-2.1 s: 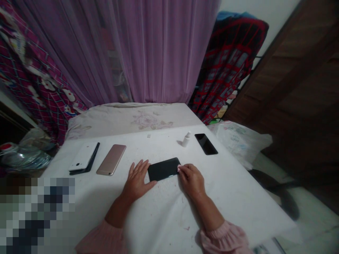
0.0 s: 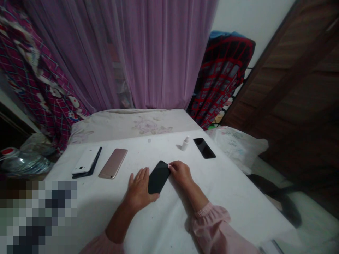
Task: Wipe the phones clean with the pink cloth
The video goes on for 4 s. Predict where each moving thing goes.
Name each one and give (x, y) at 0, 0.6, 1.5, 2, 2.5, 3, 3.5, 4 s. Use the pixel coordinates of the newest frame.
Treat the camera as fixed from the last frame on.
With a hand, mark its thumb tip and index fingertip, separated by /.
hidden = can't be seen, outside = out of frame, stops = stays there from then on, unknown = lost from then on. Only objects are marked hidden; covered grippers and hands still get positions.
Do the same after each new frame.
small pink cloth: (169, 167) (163, 161) (166, 166) (170, 165) (170, 166) (169, 170) (163, 175) (160, 179)
left hand: (154, 192)/(151, 169) (153, 185)/(151, 171) stops
right hand: (170, 166)/(168, 166) (165, 159)/(163, 161) (165, 166)/(164, 167) (171, 164)/(169, 164) (170, 166)/(168, 166) (169, 170)/(166, 172) (164, 176)/(161, 178) (160, 179)/(158, 182)

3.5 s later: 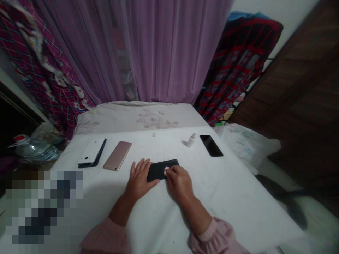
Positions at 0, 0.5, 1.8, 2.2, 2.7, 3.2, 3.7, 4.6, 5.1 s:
small pink cloth: (167, 171) (164, 174) (175, 160) (176, 162) (179, 172) (167, 161) (172, 161) (161, 166) (165, 172)
right hand: (168, 171)/(165, 174) (164, 175)/(162, 177) (176, 160)/(174, 160) (177, 162)/(175, 162) (182, 173)/(179, 172) (168, 161)/(165, 162) (173, 161)/(171, 161) (163, 167)/(159, 166) (166, 173)/(161, 172)

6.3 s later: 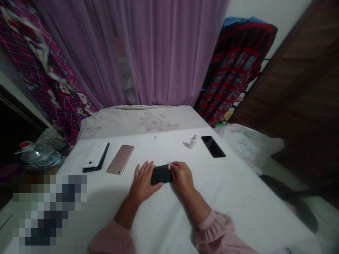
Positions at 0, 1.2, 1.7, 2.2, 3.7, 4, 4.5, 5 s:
black smartphone with blue edge: (165, 174) (166, 173) (167, 173) (166, 171) (164, 165) (168, 167) (171, 170) (167, 173)
small pink cloth: (170, 166) (169, 177) (175, 177) (184, 170) (178, 154) (186, 158) (186, 160) (170, 171)
left hand: (159, 182)/(156, 168) (159, 182)/(156, 167) (159, 184)/(156, 165) (159, 179)/(160, 170) (156, 172)/(157, 168) (160, 176)/(161, 171) (163, 183)/(160, 167) (158, 183)/(161, 168)
right hand: (171, 168)/(167, 167) (170, 180)/(166, 178) (178, 179)/(174, 177) (186, 173)/(182, 168) (180, 156)/(177, 153) (187, 158)/(184, 157) (189, 161)/(186, 160) (172, 173)/(168, 170)

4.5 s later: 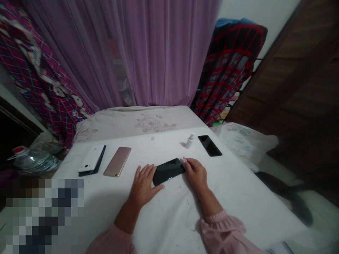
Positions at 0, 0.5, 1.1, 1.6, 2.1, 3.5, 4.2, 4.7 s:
small pink cloth: (183, 160) (167, 171) (175, 165) (180, 171) (177, 165) (179, 162) (178, 162) (174, 164)
right hand: (186, 161)/(183, 160) (170, 173)/(165, 171) (177, 165)/(173, 163) (182, 174)/(178, 172) (180, 167)/(176, 165) (180, 165)/(177, 163) (181, 164)/(176, 161) (176, 168)/(171, 163)

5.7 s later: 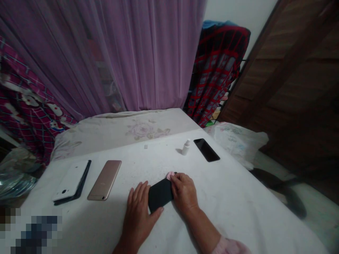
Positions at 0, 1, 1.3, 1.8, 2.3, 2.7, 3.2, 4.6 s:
small pink cloth: (170, 176) (180, 181) (167, 193) (168, 194) (179, 184) (167, 175) (172, 172) (165, 186)
right hand: (172, 180)/(168, 176) (183, 183)/(178, 181) (171, 196)/(165, 196) (173, 196)/(166, 195) (182, 186)/(177, 186) (169, 176)/(166, 177) (175, 175)/(172, 174) (168, 190)/(164, 188)

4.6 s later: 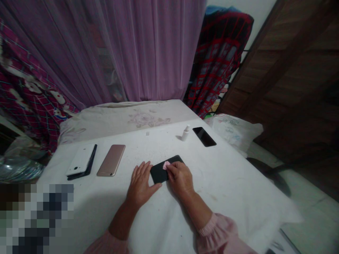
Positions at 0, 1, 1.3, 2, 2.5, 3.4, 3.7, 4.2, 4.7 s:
small pink cloth: (166, 166) (181, 166) (164, 177) (174, 172) (169, 169) (169, 173) (177, 165) (168, 162) (164, 163)
left hand: (158, 181)/(153, 165) (158, 181)/(153, 166) (158, 181)/(153, 166) (149, 172)/(146, 164) (159, 184)/(155, 167) stops
right hand: (169, 169)/(165, 168) (184, 170)/(179, 167) (168, 179)/(163, 179) (178, 173)/(173, 172) (172, 172)/(168, 173) (173, 176)/(169, 175) (180, 167)/(177, 167) (170, 164)/(167, 165) (168, 166)/(164, 165)

